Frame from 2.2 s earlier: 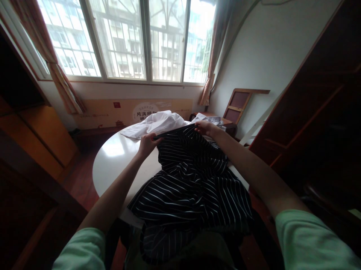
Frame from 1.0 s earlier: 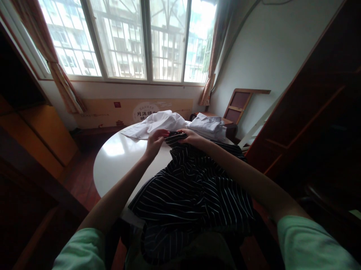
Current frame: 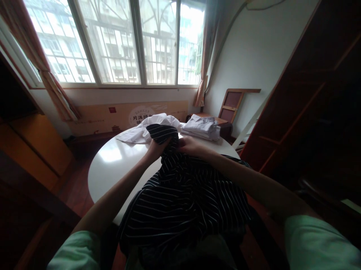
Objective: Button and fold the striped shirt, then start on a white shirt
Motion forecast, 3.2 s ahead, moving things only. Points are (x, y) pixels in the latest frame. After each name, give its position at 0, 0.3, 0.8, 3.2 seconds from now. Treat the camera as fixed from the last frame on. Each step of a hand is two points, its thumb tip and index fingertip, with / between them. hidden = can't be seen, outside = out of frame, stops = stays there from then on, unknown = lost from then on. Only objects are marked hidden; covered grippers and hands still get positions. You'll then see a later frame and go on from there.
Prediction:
black striped shirt: (183, 194) (183, 186) (189, 195) (185, 176)
left hand: (171, 137)/(169, 133) (154, 127)/(158, 129) (148, 156)/(147, 154) (124, 140)/(127, 138)

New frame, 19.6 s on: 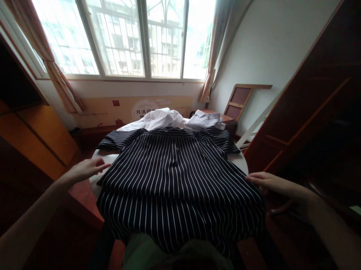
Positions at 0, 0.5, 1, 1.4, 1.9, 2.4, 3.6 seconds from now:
black striped shirt: (178, 184) (177, 181) (176, 182) (176, 184) (177, 185) (177, 186) (178, 175)
right hand: (244, 177)/(244, 182) (216, 140)/(219, 137) (225, 139)/(227, 138) (188, 138)/(189, 134) (194, 147)/(197, 149) (191, 147)/(189, 144) unknown

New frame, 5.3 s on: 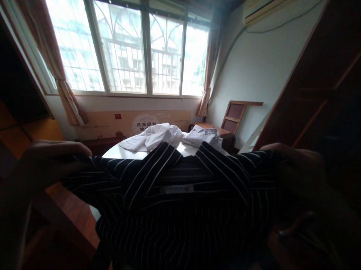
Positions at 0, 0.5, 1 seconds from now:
black striped shirt: (180, 218) (175, 199) (172, 201)
left hand: (85, 159)/(90, 158) (147, 145)/(144, 140) (135, 153)/(134, 153)
right hand: (263, 154)/(254, 156) (202, 151)/(204, 149) (195, 162)/(195, 157)

